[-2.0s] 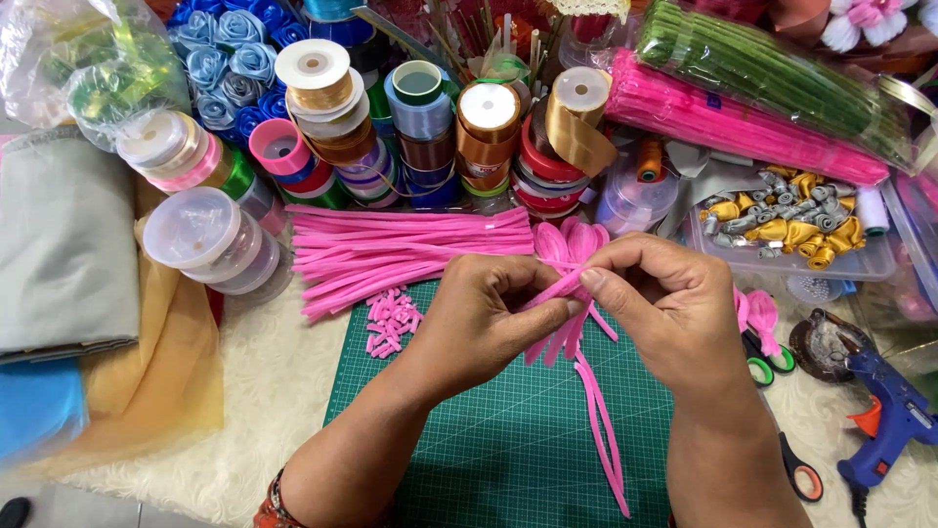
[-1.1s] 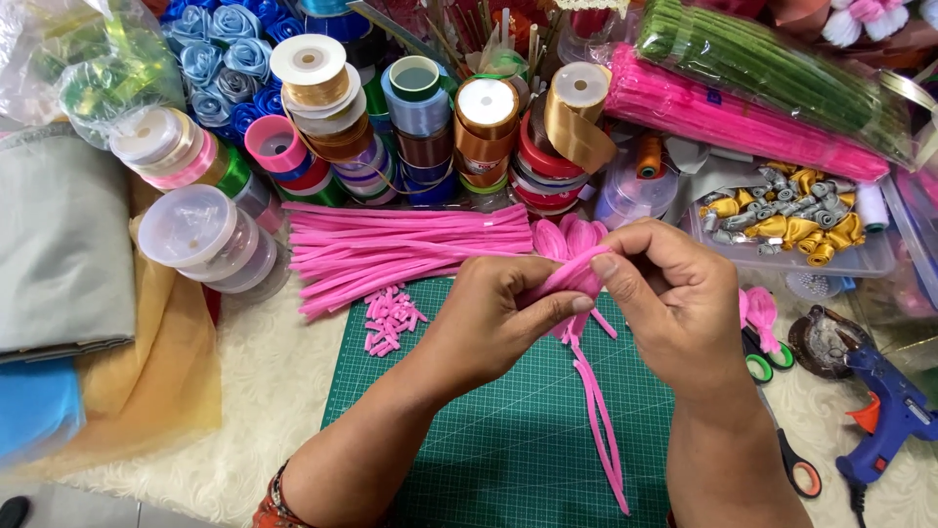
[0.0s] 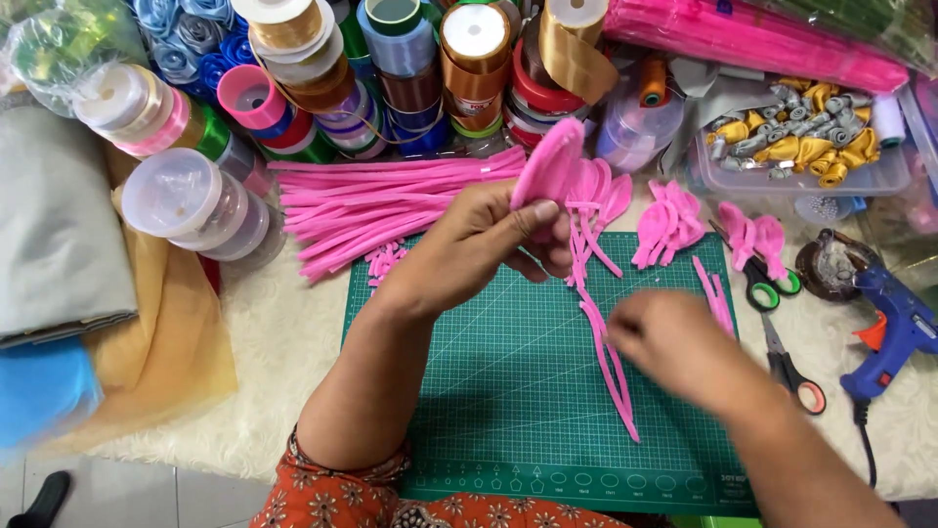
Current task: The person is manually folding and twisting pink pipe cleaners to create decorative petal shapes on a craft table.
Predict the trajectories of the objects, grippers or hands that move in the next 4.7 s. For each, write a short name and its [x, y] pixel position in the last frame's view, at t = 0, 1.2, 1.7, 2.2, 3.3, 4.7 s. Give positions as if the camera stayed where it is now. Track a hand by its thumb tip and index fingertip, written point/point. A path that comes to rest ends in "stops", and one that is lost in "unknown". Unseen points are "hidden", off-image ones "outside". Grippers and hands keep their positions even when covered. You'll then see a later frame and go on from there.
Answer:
pink pipe cleaner petal: [548, 176] [513, 154] [520, 153] [533, 156] [528, 157] [610, 241]
single pink pipe cleaner: [604, 364] [574, 200] [573, 181] [572, 184] [552, 218] [610, 259]
left hand: [557, 206]/[567, 236] [521, 184]/[541, 216] [530, 183]/[546, 217] [535, 187]/[542, 221] [543, 195]/[569, 214] [591, 263]/[590, 287]
right hand: [613, 334]/[614, 335] [629, 216]/[627, 213] [620, 192]/[617, 194] [602, 193]/[601, 198] [555, 221]/[573, 138] [610, 198]/[595, 214]

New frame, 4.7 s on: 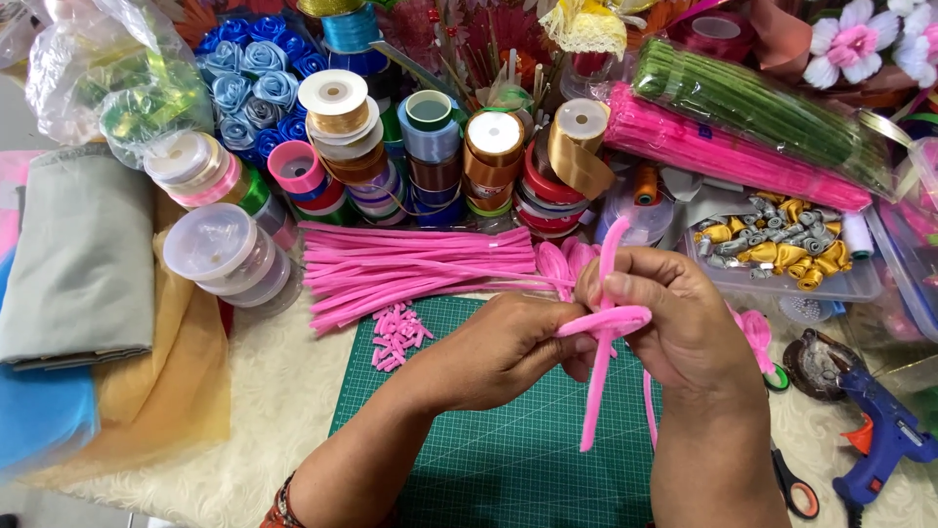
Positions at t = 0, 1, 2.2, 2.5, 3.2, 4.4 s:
pink pipe cleaner petal: [604, 321] [579, 286] [571, 291] [567, 294] [541, 308] [542, 316]
single pink pipe cleaner: [604, 337] [585, 302] [604, 274] [640, 244] [605, 246] [604, 257]
left hand: [586, 340]/[584, 362] [577, 312]/[587, 334] [563, 316]/[559, 341] [563, 315]/[558, 338] [568, 282]/[573, 283] [572, 282]/[580, 285]
right hand: [604, 283]/[591, 296] [559, 314]/[554, 283] [600, 288]/[584, 271] [589, 274]/[586, 271] [587, 267]/[572, 259] [565, 283]/[571, 282]

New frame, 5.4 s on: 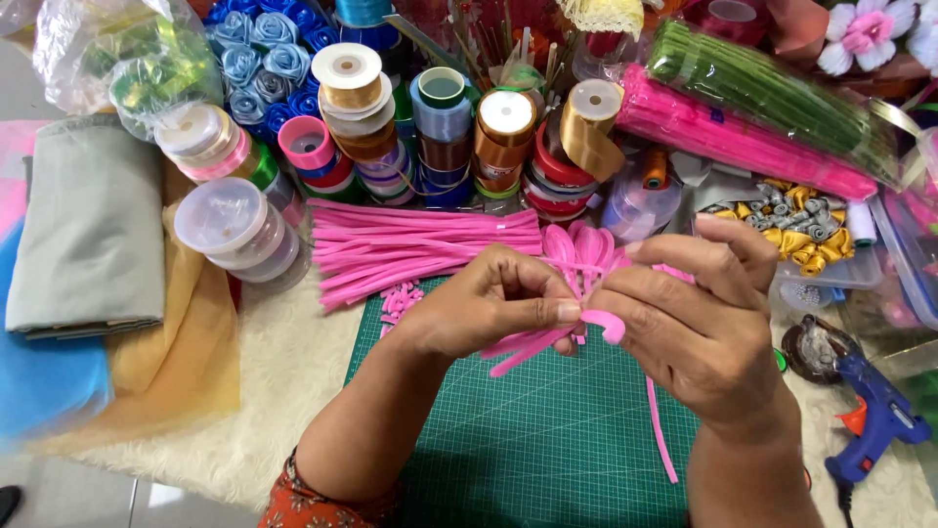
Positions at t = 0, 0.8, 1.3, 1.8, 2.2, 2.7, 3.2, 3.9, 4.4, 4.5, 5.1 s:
pink pipe cleaner petal: [539, 337] [570, 334] [603, 311] [566, 268] [594, 245] [584, 298] [581, 294] [564, 268] [551, 256] stops
single pink pipe cleaner: [601, 320] [617, 303] [633, 274] [609, 232] hidden hidden hidden hidden hidden hidden hidden
left hand: [577, 316]/[578, 336] [599, 314]/[608, 321] [616, 322]/[612, 324] [591, 275]/[572, 229] [590, 265]/[606, 246] [595, 284]/[596, 235] [586, 270]/[590, 259] [553, 239]/[554, 233] [540, 221]/[545, 223] stops
right hand: [589, 314]/[591, 302] [658, 355]/[678, 271] [607, 310]/[610, 306] [592, 261]/[592, 270] [584, 267]/[587, 279] [605, 267]/[608, 281] [585, 253]/[585, 261] [591, 228]/[605, 249] [572, 247]/[566, 239] [562, 249]/[563, 235] [560, 256]/[566, 244]

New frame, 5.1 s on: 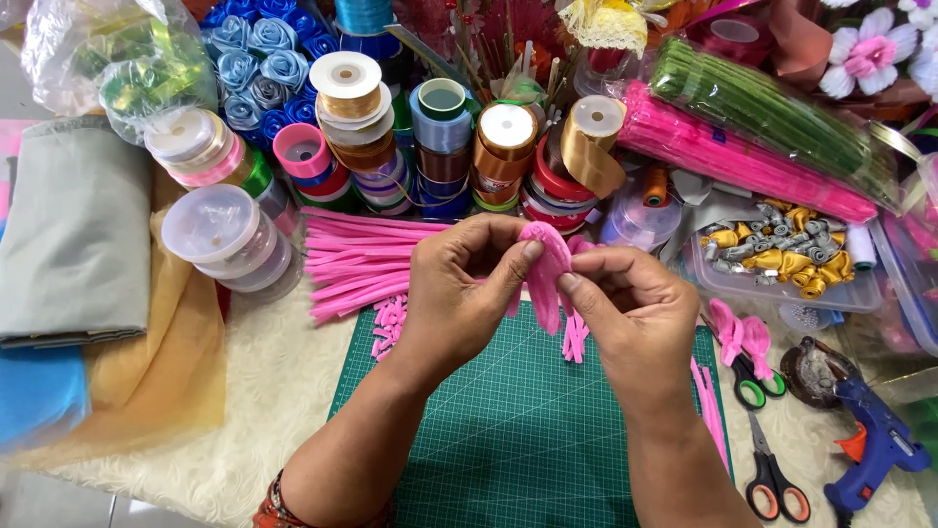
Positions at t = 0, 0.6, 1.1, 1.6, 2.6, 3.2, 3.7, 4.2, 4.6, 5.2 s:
pink pipe cleaner petal: [545, 270] [548, 260] [591, 249] [566, 247] [548, 251] [537, 255] [539, 269] [541, 308] [532, 282] [534, 274]
left hand: [542, 241]/[547, 238] [545, 237]/[543, 225] [593, 275]/[574, 242] [585, 272]/[576, 239] [575, 259]/[567, 251] [560, 246]/[549, 254] [554, 244]/[552, 232] [568, 261]/[564, 263] [544, 234]/[543, 236] [550, 238]/[540, 226]
right hand: [559, 274]/[566, 261] [543, 270]/[559, 263] [597, 254]/[620, 250] [582, 257]/[596, 254] [546, 264]/[556, 250] [549, 264]/[546, 255] [567, 268]/[567, 267] [563, 281]/[559, 286] [556, 284]/[555, 258] [550, 283]/[558, 275]

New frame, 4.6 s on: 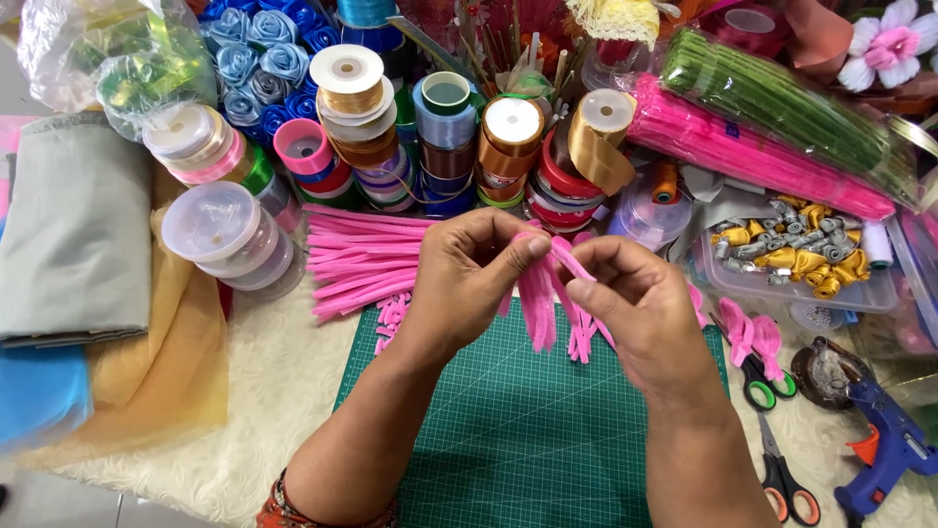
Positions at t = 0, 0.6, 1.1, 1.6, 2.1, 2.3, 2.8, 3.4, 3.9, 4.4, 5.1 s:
pink pipe cleaner petal: [538, 283] [540, 275] [539, 272] [533, 272] [548, 259] [577, 242] [583, 246] [576, 238] [580, 234] [565, 226] [549, 234]
left hand: [551, 234]/[550, 236] [557, 239]/[546, 226] [551, 234]/[542, 224] [545, 229]/[536, 222] [545, 224]/[544, 193] [541, 220]/[550, 200] [583, 268]/[573, 232] [583, 258]/[575, 242] [582, 254]/[575, 246] [577, 244]/[568, 242] [582, 257]/[567, 235]
right hand: [562, 285]/[561, 259] [556, 284]/[564, 276] [574, 254]/[567, 249] [537, 272]/[535, 268] [539, 271]/[534, 272] [572, 253]/[566, 255] [556, 260]/[556, 267] [577, 251]/[568, 264] [594, 246]/[602, 243] [566, 264]/[594, 250] [576, 261]/[582, 255]

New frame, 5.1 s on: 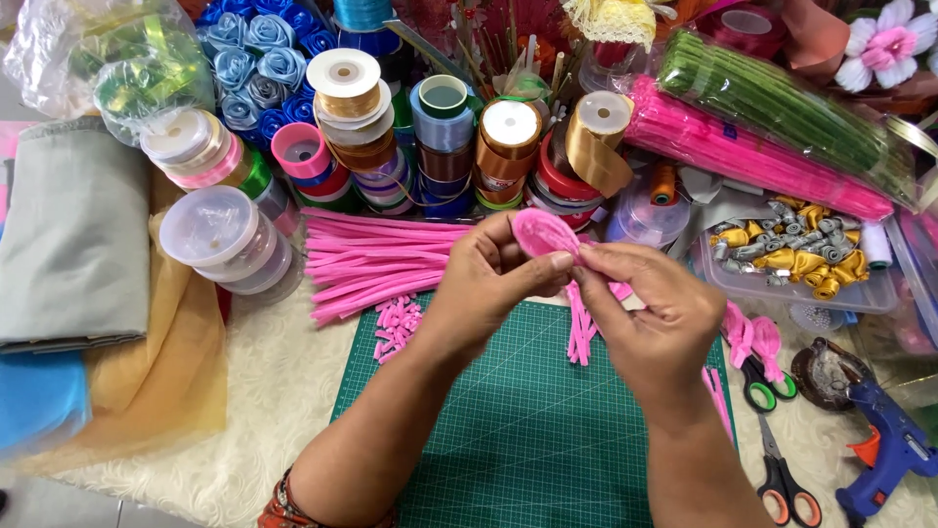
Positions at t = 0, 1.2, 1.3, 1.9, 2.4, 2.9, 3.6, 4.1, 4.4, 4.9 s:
pink pipe cleaner petal: [545, 236] [559, 308] [558, 309] [570, 311] [566, 258] [555, 233] [582, 309] [580, 273] [579, 254] [596, 308]
left hand: [579, 259]/[564, 237] [562, 314]/[570, 318] [561, 314]/[570, 323] [556, 311]/[568, 323] [557, 264]/[563, 282] [549, 240]/[558, 261] [564, 309]/[567, 334] [548, 269]/[544, 297] [574, 256]/[591, 282] [586, 310]/[578, 348]
right hand: [572, 263]/[579, 257] [573, 310]/[564, 306] [574, 314]/[565, 310] [566, 305]/[562, 311] [581, 260]/[597, 253] [558, 273]/[566, 275] [573, 299]/[579, 313] [560, 272]/[563, 279] [573, 265]/[568, 262] [593, 308]/[588, 297]

